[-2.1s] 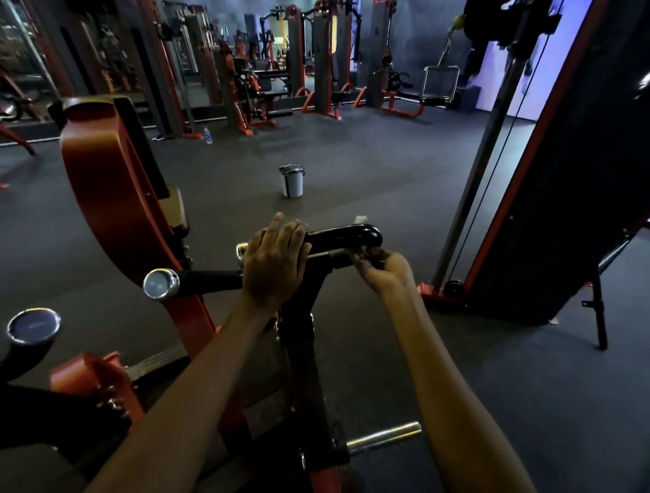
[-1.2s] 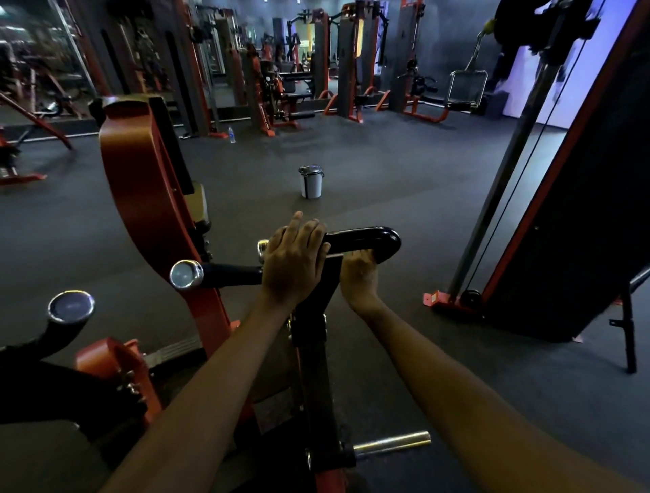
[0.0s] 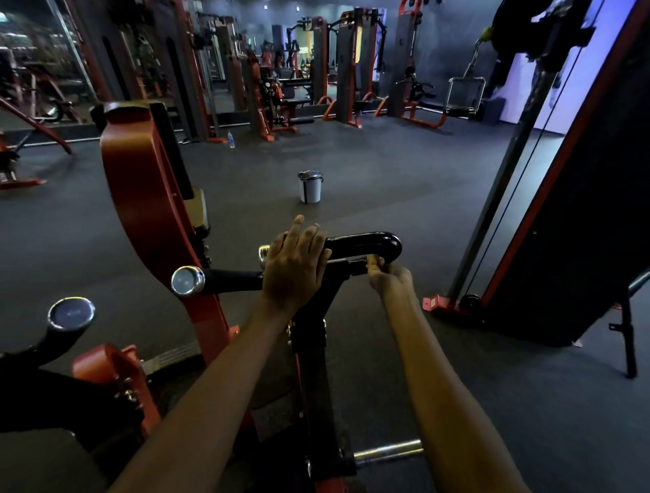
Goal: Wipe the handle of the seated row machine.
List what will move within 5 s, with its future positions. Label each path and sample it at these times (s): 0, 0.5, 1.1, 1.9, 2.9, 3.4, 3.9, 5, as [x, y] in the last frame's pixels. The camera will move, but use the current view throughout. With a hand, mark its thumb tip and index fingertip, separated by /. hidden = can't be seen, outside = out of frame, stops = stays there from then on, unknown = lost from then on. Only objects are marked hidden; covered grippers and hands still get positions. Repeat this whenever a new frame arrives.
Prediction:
small white wipe: [387, 249] [382, 228] hidden hidden [442, 243] [495, 226] [511, 238] [356, 176]
left hand: [324, 241]/[317, 232] [323, 242]/[316, 232] [324, 243]/[317, 233] [322, 242]/[316, 233] [389, 218]/[380, 209] [464, 221]/[450, 216] [494, 233]/[474, 228] [346, 183]/[335, 188]
right hand: [398, 263]/[388, 267] [391, 261]/[387, 254] [356, 268]/[353, 260] [366, 275]/[355, 267] [447, 238]/[444, 239] [499, 217]/[497, 228] [513, 233]/[514, 236] [356, 173]/[355, 175]

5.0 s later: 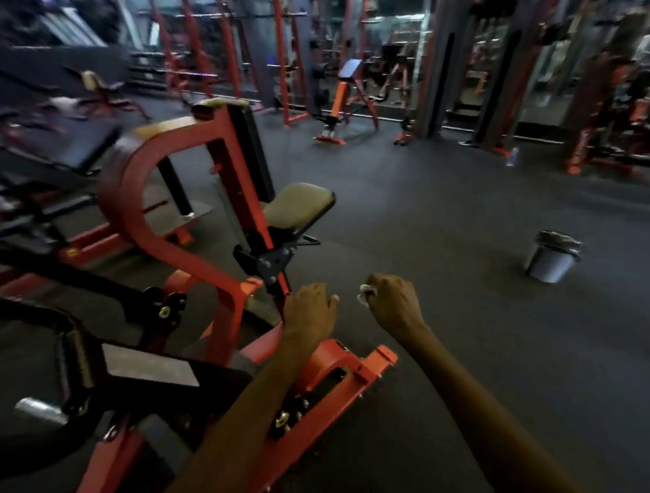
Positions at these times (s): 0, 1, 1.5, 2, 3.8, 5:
small white wipe: [364, 295] [220, 208] [174, 168] hidden hidden [188, 156]
left hand: [332, 294]/[324, 287] [148, 151]/[135, 141] [146, 153]/[132, 137] stops
right hand: [367, 290]/[366, 291] [222, 205]/[221, 211] [183, 195]/[178, 177] [181, 193]/[175, 184] [184, 181]/[169, 177] [171, 163]/[163, 160]

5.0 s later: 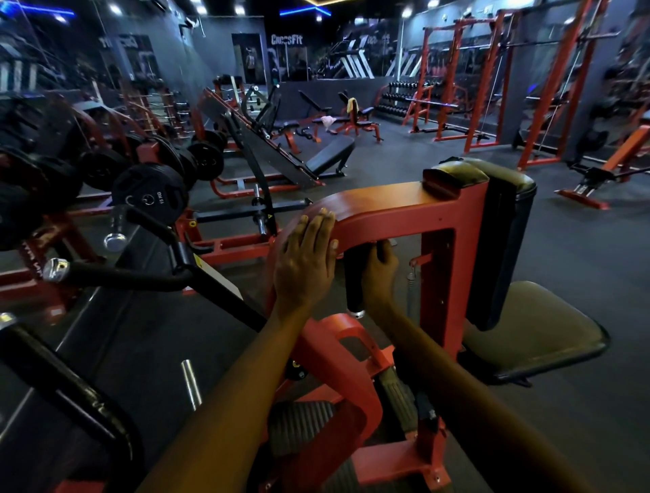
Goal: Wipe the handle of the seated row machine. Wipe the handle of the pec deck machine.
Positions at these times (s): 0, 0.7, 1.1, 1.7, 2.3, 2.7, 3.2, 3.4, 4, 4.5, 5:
small white wipe: [392, 242] [365, 290] [394, 272] [379, 284] [345, 283] [338, 289] [358, 298] [366, 302] [560, 383] outside outside
left hand: [331, 237]/[324, 210] [330, 239]/[324, 213] [332, 239]/[325, 213] [330, 239]/[324, 212] [330, 238]/[324, 213] [329, 238]/[323, 214] [330, 238]/[322, 214] [331, 238]/[324, 215] [381, 278]/[377, 242] outside outside
right hand: [365, 245]/[356, 238] [359, 306]/[354, 295] [383, 273]/[376, 268] [370, 272]/[365, 282] [351, 275]/[343, 263] [365, 305]/[354, 302] [360, 267]/[354, 264] [366, 315]/[356, 306] [454, 310]/[441, 302] outside outside

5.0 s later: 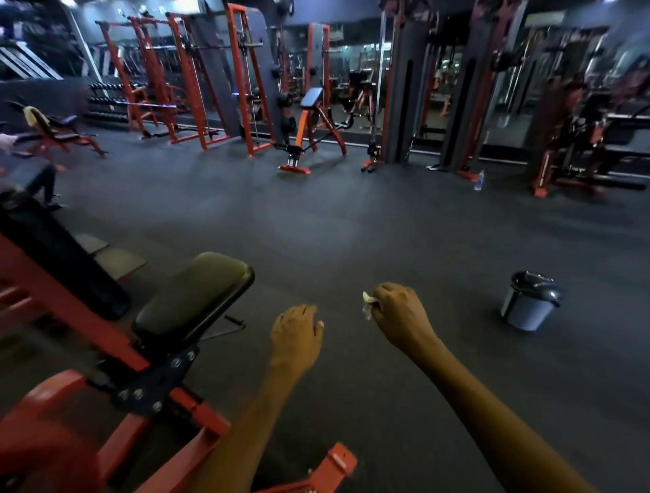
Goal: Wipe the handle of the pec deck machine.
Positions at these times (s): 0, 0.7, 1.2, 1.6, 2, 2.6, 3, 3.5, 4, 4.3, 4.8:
small white wipe: [368, 303] [345, 203] [305, 171] [268, 153] [225, 150] [149, 150] [81, 166] outside outside outside outside
left hand: [319, 315]/[313, 299] [332, 205]/[323, 200] [296, 173]/[287, 171] [262, 161]/[252, 159] [222, 156]/[213, 156] [146, 156]/[136, 158] [82, 165]/[71, 168] outside outside outside outside
right hand: [373, 304]/[375, 311] [349, 199]/[349, 204] [307, 169]/[307, 173] [270, 151]/[269, 154] [227, 149]/[225, 151] [148, 146]/[145, 149] [80, 163]/[78, 166] outside outside outside outside

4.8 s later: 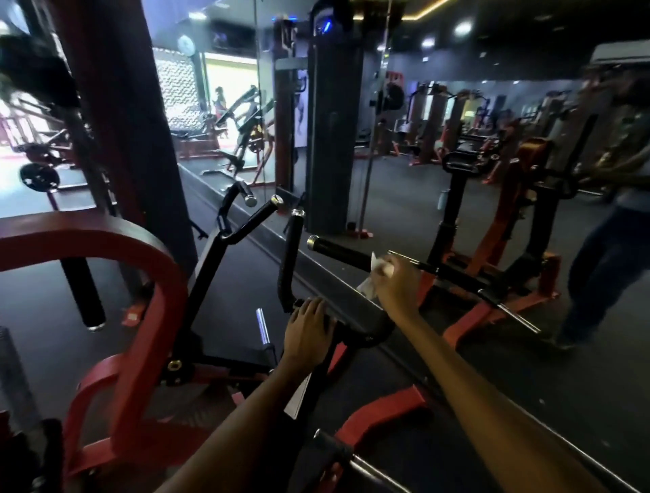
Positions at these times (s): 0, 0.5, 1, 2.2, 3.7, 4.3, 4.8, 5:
small white wipe: [375, 274] [318, 238] [314, 247] [362, 253] [375, 261] [407, 293] [401, 327] [409, 278]
right hand: [377, 271]/[379, 266] [326, 241]/[318, 235] [325, 251]/[313, 246] [366, 258]/[359, 263] [397, 289]/[380, 280] [407, 304]/[402, 290] [397, 328]/[388, 319] [415, 296]/[414, 274]

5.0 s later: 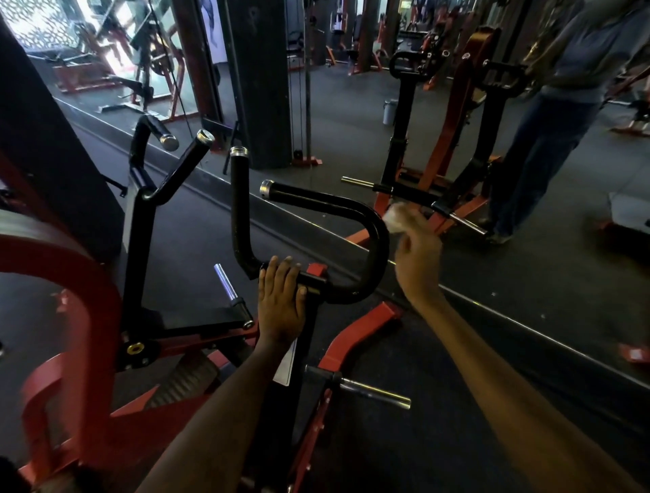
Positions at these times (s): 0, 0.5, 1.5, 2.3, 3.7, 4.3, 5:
small white wipe: [394, 219] [360, 232] [376, 305] [399, 262] hidden [406, 231] hidden
right hand: [402, 238]/[399, 212] [386, 255]/[362, 230] [392, 317]/[375, 298] [396, 265]/[395, 251] [380, 290]/[377, 270] [394, 235]/[395, 218] [332, 309]/[334, 293]

